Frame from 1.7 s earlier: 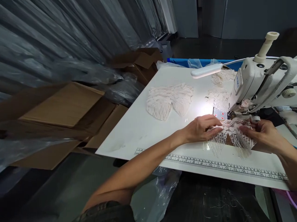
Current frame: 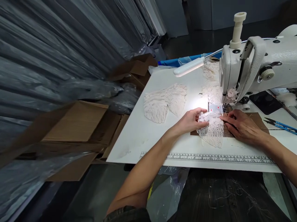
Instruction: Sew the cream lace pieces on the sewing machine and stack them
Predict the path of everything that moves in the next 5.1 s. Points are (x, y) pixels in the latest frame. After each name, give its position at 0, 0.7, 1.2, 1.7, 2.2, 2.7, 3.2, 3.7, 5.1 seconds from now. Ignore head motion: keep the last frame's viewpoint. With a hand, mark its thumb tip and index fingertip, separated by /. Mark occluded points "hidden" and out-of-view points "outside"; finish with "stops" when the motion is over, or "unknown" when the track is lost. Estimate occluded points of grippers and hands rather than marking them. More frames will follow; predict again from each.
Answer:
cream lace piece: (212, 128) (210, 128) (210, 128) (215, 131) (217, 126) (218, 125) (219, 126) (218, 126) (214, 117)
left hand: (209, 123)/(208, 112) (208, 123)/(206, 112) (207, 120)/(206, 110) (220, 127)/(219, 119) (222, 120)/(221, 112) (222, 121)/(222, 112) (222, 121)/(221, 113) (222, 123)/(220, 120) (216, 96)/(215, 93)
right hand: (226, 123)/(219, 119) (228, 129)/(219, 128) (228, 129)/(218, 128) (229, 130)/(219, 128) (230, 124)/(220, 122) (230, 124)/(221, 122) (230, 124)/(221, 122) (230, 124)/(221, 121) (233, 119)/(226, 112)

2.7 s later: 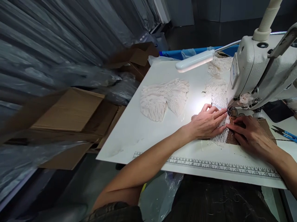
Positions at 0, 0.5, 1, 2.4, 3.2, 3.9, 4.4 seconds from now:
cream lace piece: (221, 130) (222, 131) (221, 131) (218, 121) (222, 116) (222, 118) (222, 119)
left hand: (227, 127)/(226, 115) (227, 127)/(225, 116) (226, 128)/(223, 124) (222, 97)/(221, 93) (224, 123)/(221, 126) (225, 120)/(224, 121) (226, 128)/(225, 128)
right hand: (235, 130)/(225, 127) (235, 130)/(224, 127) (235, 130)/(225, 126) (240, 126)/(232, 116) (229, 129)/(228, 130) (234, 130)/(224, 123) (234, 135)/(224, 133)

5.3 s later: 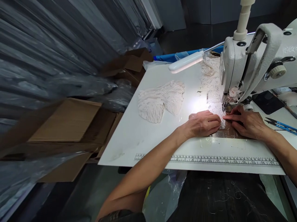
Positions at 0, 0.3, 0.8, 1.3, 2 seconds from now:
cream lace piece: (217, 115) (217, 115) (217, 112) (217, 109) (214, 101)
left hand: (220, 124)/(218, 126) (218, 131)/(217, 129) (218, 133)/(217, 128) (218, 130)/(219, 123) (220, 127)/(219, 115)

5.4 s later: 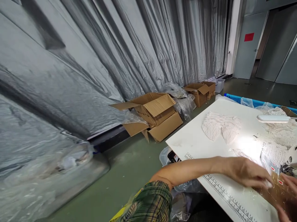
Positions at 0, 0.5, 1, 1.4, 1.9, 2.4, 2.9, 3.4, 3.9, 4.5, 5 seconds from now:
cream lace piece: (268, 184) (271, 205) outside outside (279, 191) (289, 196) (267, 186) (262, 184) stops
left hand: (264, 190)/(266, 189) (234, 124)/(233, 115) (246, 130)/(246, 123) outside/(277, 219) (266, 172)/(261, 162) (284, 198)/(279, 182) (266, 177)/(265, 165) (264, 175)/(262, 162) (263, 175)/(260, 162) (263, 175)/(261, 163) (262, 167)/(260, 159)

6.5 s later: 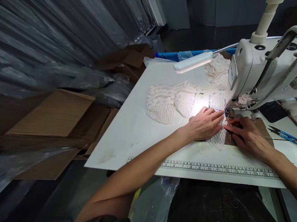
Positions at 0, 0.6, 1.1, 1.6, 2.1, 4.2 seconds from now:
cream lace piece: (217, 133) (218, 132) (219, 132) (220, 132) (221, 129) (219, 122)
left hand: (223, 126)/(221, 117) (223, 126)/(223, 118) (223, 126)/(223, 118) (223, 128)/(223, 123) (225, 122)/(223, 116) (223, 132)/(219, 128)
right hand: (233, 131)/(222, 127) (233, 130)/(222, 126) (233, 131)/(222, 126) (233, 131)/(222, 126) (232, 125)/(223, 120) (268, 137)/(256, 134)

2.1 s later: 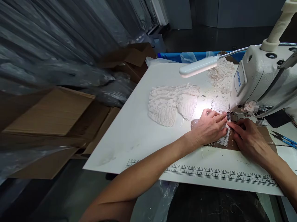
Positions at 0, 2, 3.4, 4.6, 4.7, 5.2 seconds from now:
cream lace piece: (224, 133) (222, 126) (220, 129) (224, 125) stops
left hand: (228, 126)/(226, 119) (226, 136)/(223, 132) (230, 137)/(226, 130) (225, 133)/(223, 135) (226, 134)/(225, 135) (226, 135)/(224, 137)
right hand: (236, 130)/(226, 124) (276, 146)/(263, 142) (229, 133)/(228, 135) (239, 130)/(232, 122) (238, 131)/(230, 122) (236, 133)/(227, 125)

